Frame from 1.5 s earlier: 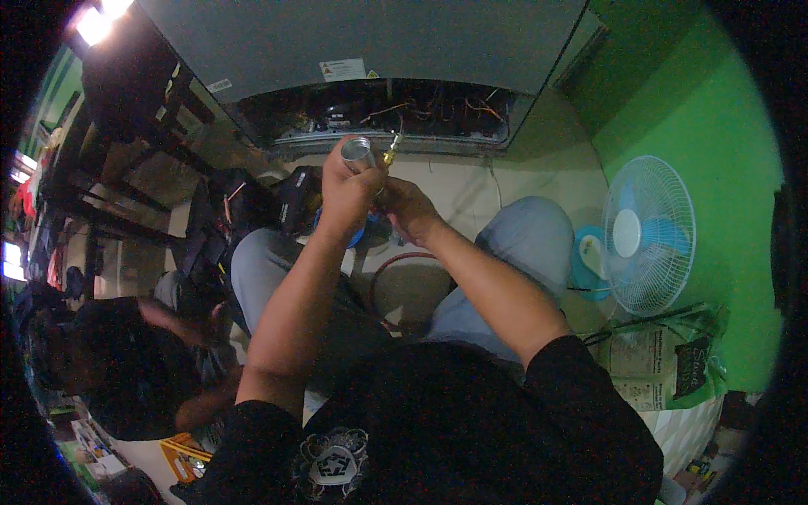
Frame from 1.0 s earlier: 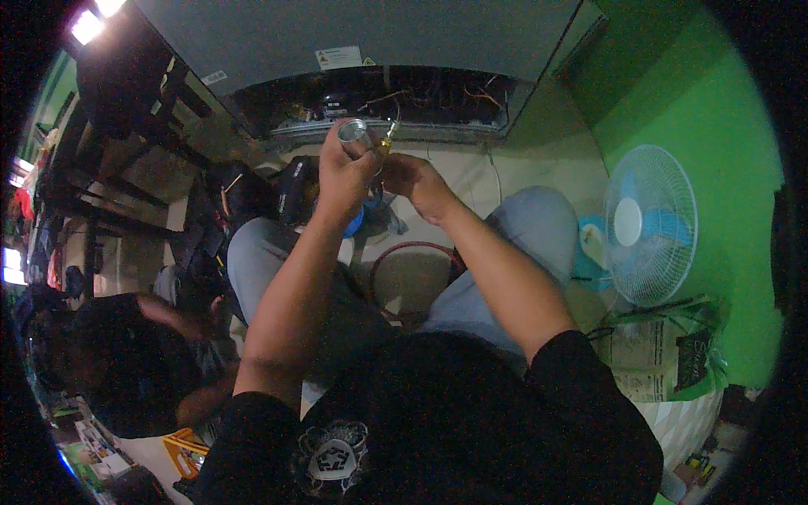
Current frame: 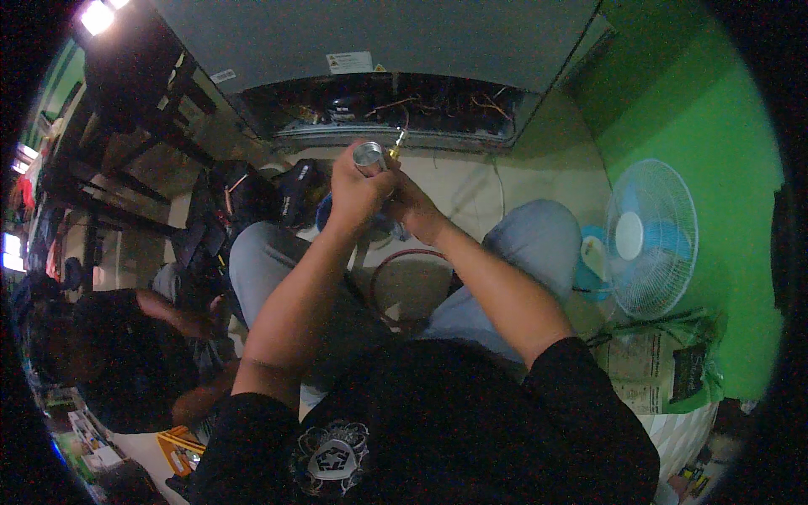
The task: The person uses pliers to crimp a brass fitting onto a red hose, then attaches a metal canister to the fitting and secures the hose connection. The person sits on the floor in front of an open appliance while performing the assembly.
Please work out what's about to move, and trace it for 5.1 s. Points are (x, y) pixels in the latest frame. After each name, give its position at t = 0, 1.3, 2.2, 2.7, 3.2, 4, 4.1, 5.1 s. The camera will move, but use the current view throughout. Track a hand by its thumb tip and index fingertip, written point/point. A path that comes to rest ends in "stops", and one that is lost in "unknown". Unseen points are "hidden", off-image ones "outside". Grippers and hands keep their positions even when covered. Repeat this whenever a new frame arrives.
metal canister: (370, 162) (379, 164) (346, 181) (374, 186) (381, 181) (395, 183) stops
metal canister cap with brass nipple: hidden hidden hidden hidden (434, 156) (399, 160) (400, 161) (390, 160)
left hand: (391, 175)/(385, 158) (401, 193)/(399, 175) (367, 203)/(366, 185) (387, 205)/(383, 181) (396, 206)/(391, 176) (411, 206)/(403, 184) (412, 206)/(403, 183) (404, 206)/(399, 183)
right hand: (376, 199)/(375, 158) (394, 199)/(383, 184) (439, 233)/(437, 221) (446, 218)/(442, 208) (440, 172)/(419, 152) (410, 180)/(382, 156) (411, 181)/(384, 155) (408, 178)/(385, 141)

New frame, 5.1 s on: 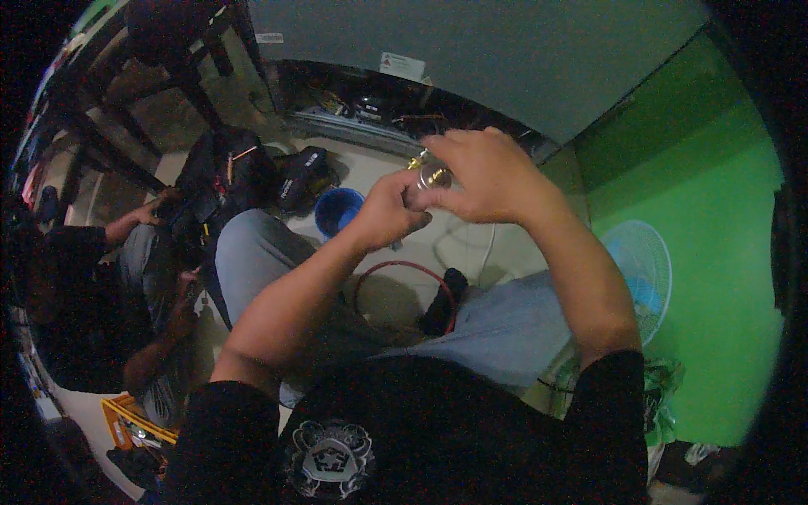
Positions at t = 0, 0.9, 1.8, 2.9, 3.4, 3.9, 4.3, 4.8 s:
metal canister: (418, 193) (393, 172) (396, 180) (395, 192) (383, 169) (399, 179) (399, 183) (398, 190)
metal canister cap with brass nipple: (433, 174) (398, 153) (404, 163) (403, 182) (387, 153) (407, 162) (406, 168) (405, 178)
red hose with brass fitting: (379, 265) (379, 265) (379, 265) (379, 265) (379, 265) (379, 265) (391, 258) (431, 273)
left hand: (426, 220)/(426, 197) (402, 203)/(391, 186) (403, 206)/(403, 190) (417, 208)/(415, 202) (399, 189)/(386, 184) (413, 201)/(403, 191) (413, 207)/(402, 196) (412, 211)/(405, 195)
right hand: (446, 196)/(432, 155) (400, 127)/(414, 118) (409, 176)/(399, 153) (386, 189)/(401, 178) (435, 208)/(440, 210) (440, 344)/(437, 340) (437, 337)/(437, 334) (411, 326)/(413, 322)

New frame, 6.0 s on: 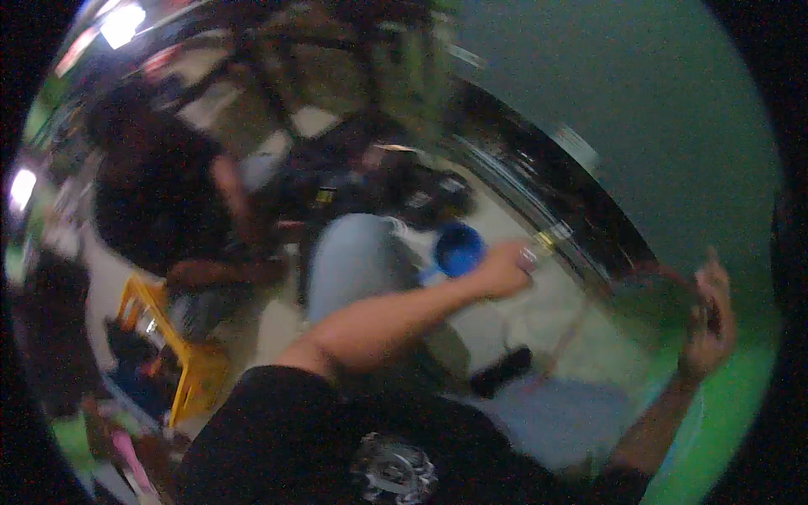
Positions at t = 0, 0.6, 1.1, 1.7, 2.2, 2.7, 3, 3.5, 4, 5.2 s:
metal canister: (529, 259) (548, 279) (551, 279) (555, 287) (555, 292) (549, 291) (549, 287) (551, 289) (554, 290) (553, 296)
metal canister cap with brass nipple: (537, 250) (559, 277) (562, 277) (567, 286) (566, 293) (560, 291) (560, 288) (562, 288) (565, 290) (564, 297)
red hose with brass fitting: (619, 278) (591, 341) (588, 300) (594, 323) (591, 325) (585, 330) (583, 310) (579, 324) (584, 318) (571, 330)
left hand: (523, 280)/(528, 264) (542, 298)/(543, 287) (542, 296)/(544, 286) (546, 302)/(552, 291) (544, 303)/(552, 294) (539, 303)/(548, 295) (538, 301)/(544, 294) (538, 301)/(545, 294) (541, 302)/(548, 296) (537, 308)/(550, 300)
right hand: (699, 309)/(704, 282) (601, 299)/(607, 278) (633, 309)/(629, 291) (587, 296)/(595, 285) (584, 299)/(586, 283) (579, 298)/(583, 286) (585, 292)/(585, 277) (579, 296)/(585, 286) (592, 298)/(590, 288) (572, 307)/(582, 290)

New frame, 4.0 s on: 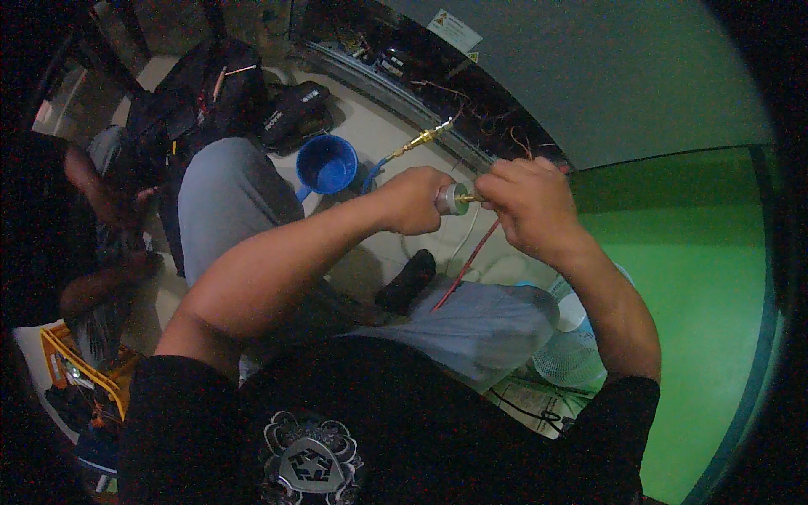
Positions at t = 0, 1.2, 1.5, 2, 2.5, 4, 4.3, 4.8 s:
metal canister: (444, 199) (445, 207) (444, 208) (445, 206) (446, 204) (455, 198) (436, 168) (427, 199)
metal canister cap with brass nipple: (458, 198) (458, 205) (458, 207) (459, 205) (460, 202) (466, 196) (446, 164) (439, 200)
red hose with brass fitting: (489, 234) (476, 250) (476, 253) (475, 245) (473, 246) (485, 268) (512, 237) (562, 199)
left hand: (431, 216)/(439, 207) (428, 224)/(442, 211) (426, 223)/(441, 214) (427, 225)/(442, 211) (430, 222)/(443, 212) (440, 213)/(448, 195) (439, 191)/(436, 170) (428, 218)/(433, 198)
right hand: (494, 205)/(490, 195) (470, 220)/(480, 199) (469, 218)/(482, 199) (471, 216)/(483, 202) (475, 214)/(479, 201) (476, 200)/(487, 199) (520, 182)/(526, 170) (424, 288)/(419, 281)

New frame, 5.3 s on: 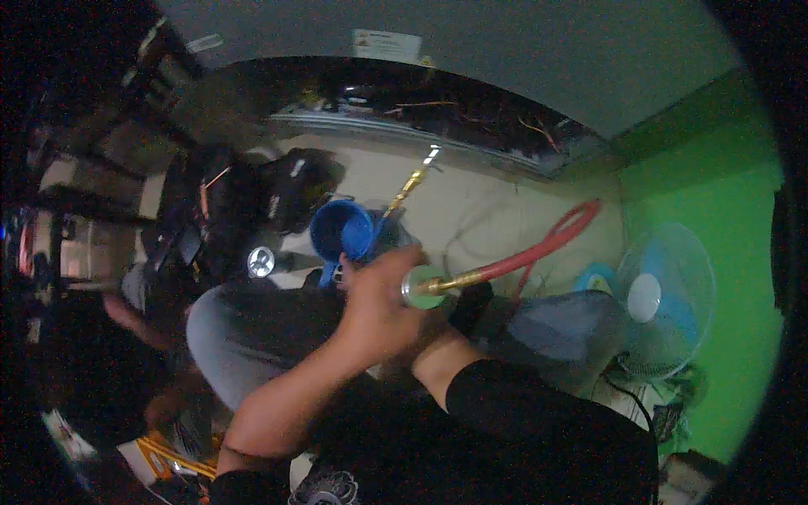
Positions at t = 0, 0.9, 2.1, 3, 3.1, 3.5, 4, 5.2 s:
metal canister: (415, 289) (389, 257) (391, 257) (396, 257) (396, 258) (393, 260) (397, 261) (399, 263)
metal canister cap with brass nipple: (425, 287) (395, 252) (397, 250) (403, 251) stops
red hose with brass fitting: (591, 206) (571, 175) (569, 171) (578, 175) (577, 176) (574, 175) (578, 178) (582, 183)
blue plastic water dipper: (342, 232) (457, 219) (460, 225) stops
left hand: (423, 293)/(422, 275) (409, 277)/(403, 259) (412, 279)/(409, 254) (415, 280)/(417, 253) (414, 280)/(417, 254) (412, 285)/(410, 258) stops
right hand: (365, 242)/(359, 237) (475, 217)/(496, 214) (474, 178)/(471, 171) (489, 175)/(479, 166) (491, 173)/(480, 167) (489, 141)/(491, 169) (478, 170)/(477, 169) (476, 198)/(479, 176)

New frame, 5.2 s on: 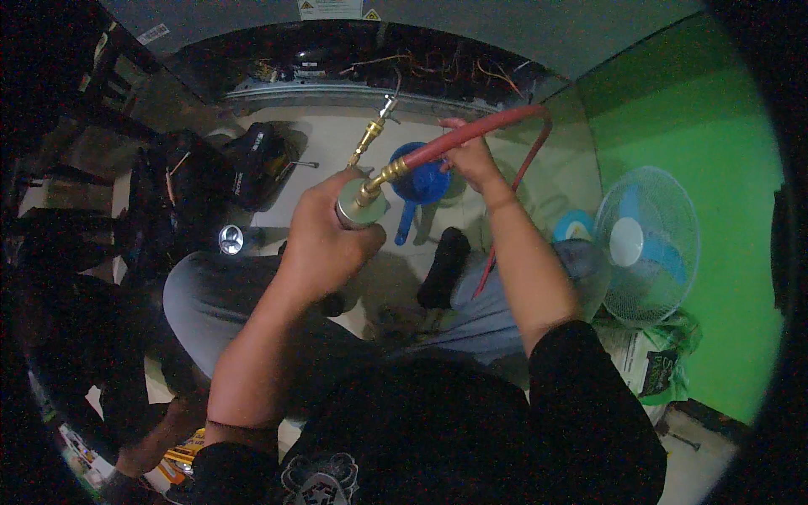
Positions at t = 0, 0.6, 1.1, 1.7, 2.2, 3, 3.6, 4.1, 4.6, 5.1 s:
red hose with brass fitting: (540, 110) (540, 108) (537, 106) (543, 106) (523, 97) (521, 95) (534, 105) (542, 115) (535, 112) (535, 124)
right hand: (438, 145)/(439, 123) (426, 192)/(434, 185) (384, 236)/(397, 229) (370, 288)/(362, 276) (353, 288)/(345, 277) (374, 296)/(365, 290) (394, 332)/(384, 329) (375, 332)/(365, 329) stops

